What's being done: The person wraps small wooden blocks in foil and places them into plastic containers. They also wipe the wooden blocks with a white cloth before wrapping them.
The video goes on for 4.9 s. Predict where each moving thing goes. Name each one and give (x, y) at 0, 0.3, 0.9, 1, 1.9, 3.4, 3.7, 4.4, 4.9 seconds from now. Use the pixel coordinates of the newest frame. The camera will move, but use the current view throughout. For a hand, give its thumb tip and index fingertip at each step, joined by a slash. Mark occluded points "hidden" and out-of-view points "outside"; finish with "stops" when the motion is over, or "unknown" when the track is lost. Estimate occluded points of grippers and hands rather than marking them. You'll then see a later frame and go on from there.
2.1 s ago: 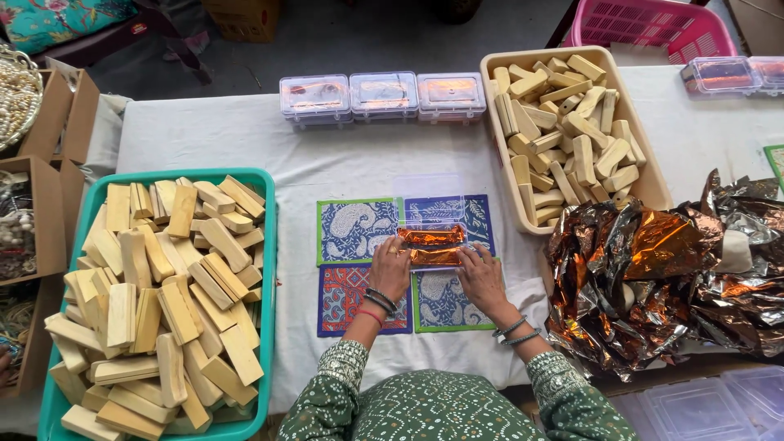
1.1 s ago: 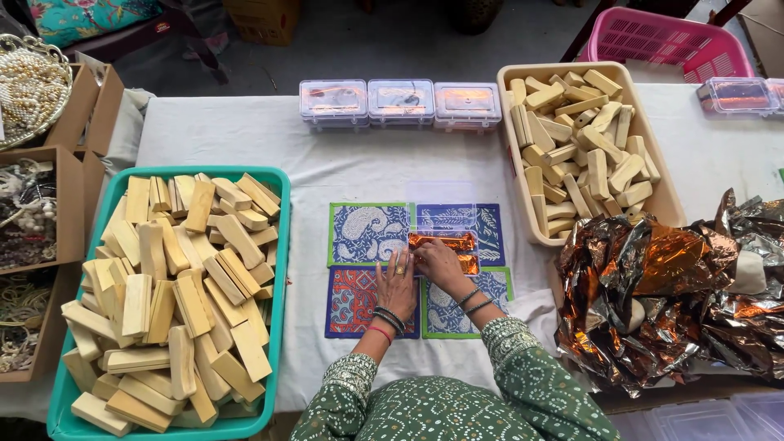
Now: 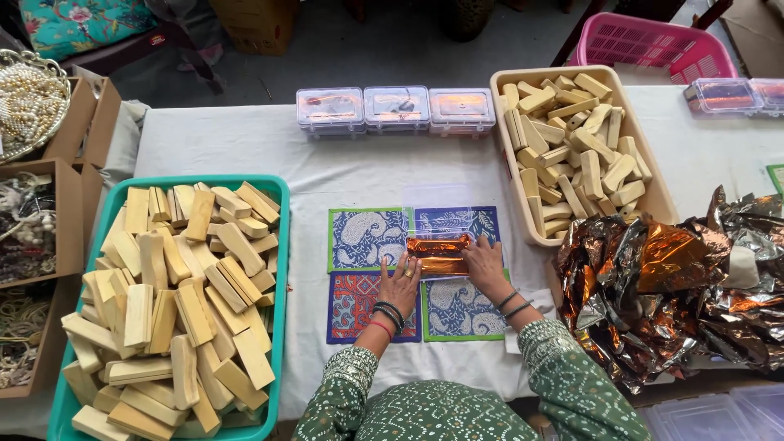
left hand: (411, 286)/(419, 260) (411, 287)/(420, 260) (412, 287)/(419, 262) (411, 287)/(418, 262) (411, 288)/(402, 264) (424, 290)/(416, 264) stops
right hand: (470, 261)/(467, 263) (468, 267)/(466, 262) (460, 273)/(460, 264) (459, 272)/(458, 263) (490, 219)/(475, 225) (465, 269)/(470, 242) stops

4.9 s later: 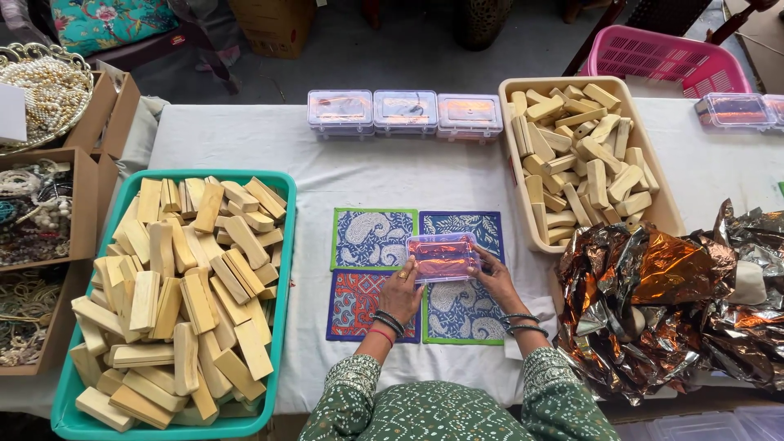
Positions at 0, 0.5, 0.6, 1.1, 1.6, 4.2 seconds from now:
clear plastic container with hinged lid: (442, 257) (443, 260) (443, 261) (423, 267) (402, 266) (260, 102)
copper foil-wrapped block: (443, 267) (444, 272) (445, 273) (424, 281) (400, 280) (261, 107)
copper foil-wrapped block: (441, 250) (442, 254) (441, 254) (423, 261) (399, 261) (255, 91)
left hand: (423, 289)/(415, 264) (415, 279)/(405, 262) (415, 279)/(405, 268) (388, 279)/(382, 268) (371, 281)/(368, 276) (270, 144)/(250, 129)
right hand: (466, 270)/(472, 245) (467, 269)/(475, 251) (466, 269)/(472, 252) (454, 277)/(460, 260) (440, 274)/(436, 270) (441, 270)/(451, 253)

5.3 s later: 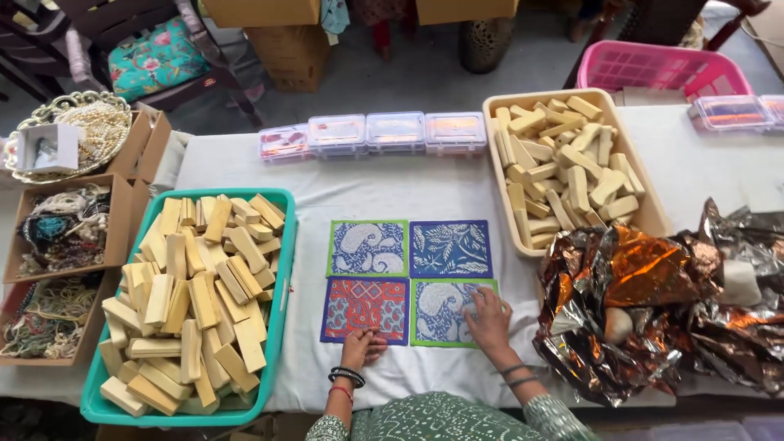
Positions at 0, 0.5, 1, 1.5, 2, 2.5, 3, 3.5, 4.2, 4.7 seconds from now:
small white cloth: (522, 321) (483, 285) (488, 287) (484, 286) (483, 284) (459, 258) (354, 240) (346, 265) (384, 229) (353, 255)
pale wooden block: (246, 247) (246, 247) (246, 247) (246, 247) (204, 265) (318, 267) (378, 272) (360, 273) (389, 253) (379, 264)
left hand: (371, 330)/(378, 328) (357, 331)/(364, 328) (306, 322)/(310, 315) (219, 314)/(209, 311) (213, 265)/(177, 258) (289, 272)/(310, 267) (362, 268)/(375, 266) (347, 276)/(363, 259) (388, 277)/(379, 256) (378, 274)/(373, 264)
right hand: (462, 311)/(470, 292) (483, 294)/(488, 270) (493, 297)/(499, 271) (491, 290)/(495, 279) (493, 302)/(492, 281) (467, 265)/(465, 257) (366, 249)/(364, 231) (363, 299)/(353, 286) (405, 216)/(404, 227) (371, 261)/(367, 251)

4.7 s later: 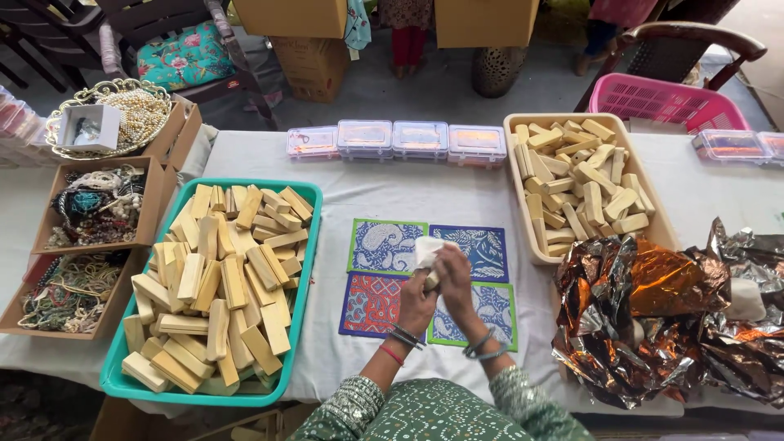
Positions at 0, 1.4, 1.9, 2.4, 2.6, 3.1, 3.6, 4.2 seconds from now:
small white cloth: (429, 251) (419, 243) (420, 270) (425, 248) (425, 260) (438, 267) (456, 243) (430, 267)
pale wooden block: (432, 277) (420, 277) (407, 256) (425, 285) (424, 288) (418, 259) (443, 271) (436, 259)
left hand: (434, 282)/(433, 272) (410, 265)/(421, 264) (402, 252)/(411, 265) (427, 268)/(423, 286) (433, 279)/(419, 288) (408, 246)/(408, 235) (452, 288)/(446, 265) (431, 293)/(435, 274)
right hand: (435, 266)/(434, 256) (423, 254)/(415, 242) (418, 281)/(421, 274) (424, 240)/(426, 242) (419, 259)/(420, 257) (432, 274)/(429, 264) (451, 251)/(450, 238) (433, 292)/(428, 277)

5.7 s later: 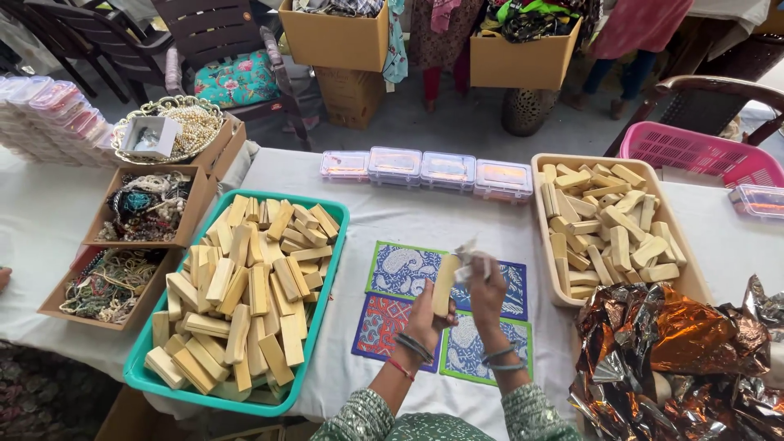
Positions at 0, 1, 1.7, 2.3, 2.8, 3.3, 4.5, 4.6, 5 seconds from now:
small white cloth: (469, 260) (450, 309) (490, 286) (486, 285) (494, 271) (474, 301) (448, 292) (451, 271) (428, 308)
pale wooden block: (445, 284) (449, 286) (455, 297) (452, 287) (471, 302) (463, 290) (444, 301) (446, 306) (432, 285)
left hand: (428, 280)/(449, 290) (437, 287)/(442, 296) (445, 291)/(439, 288) (440, 296)/(436, 292) (458, 320)/(454, 317) (456, 320)/(460, 317) (433, 295)/(450, 287) (440, 296)/(456, 298) (416, 290)/(433, 284)
right hand: (474, 261)/(471, 257) (455, 300)/(453, 290) (482, 282)/(487, 277) (485, 290)/(486, 287) (499, 275)/(490, 271) (464, 306)/(462, 301) (439, 307)/(455, 276) (447, 286)/(463, 256) (427, 322)/(430, 295)

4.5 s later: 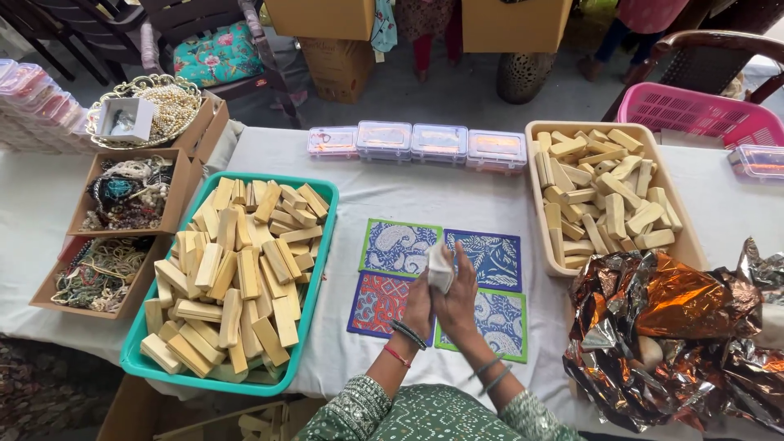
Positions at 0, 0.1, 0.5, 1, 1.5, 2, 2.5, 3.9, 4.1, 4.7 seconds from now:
small white cloth: (440, 266) (443, 245) (420, 282) (451, 241) (426, 278) (484, 247) (454, 290) (530, 316) (528, 322) (517, 308)
pale wooden block: (436, 276) (438, 280) (425, 259) (436, 281) (411, 261) (456, 277) (411, 272) (386, 269) stops
pale wooden block: hidden hidden hidden hidden hidden hidden hidden (244, 322) (231, 306) (328, 269)
left hand: (426, 270)/(442, 261) (432, 270)/(448, 272) (409, 265)/(426, 259) (437, 268)/(444, 278) (401, 257)/(412, 253) (432, 281)/(434, 283) (411, 287)/(407, 287) (263, 303)/(248, 302) (257, 290)/(229, 290) (333, 276)/(326, 272)
right hand: (431, 281)/(447, 250) (439, 260)/(454, 230) (419, 296)/(422, 270) (451, 242)/(446, 238) (422, 303)/(430, 278) (479, 254)/(477, 248) (454, 300)/(450, 292) (523, 323)/(530, 317) (518, 330)/(528, 323) (519, 312)/(523, 304)

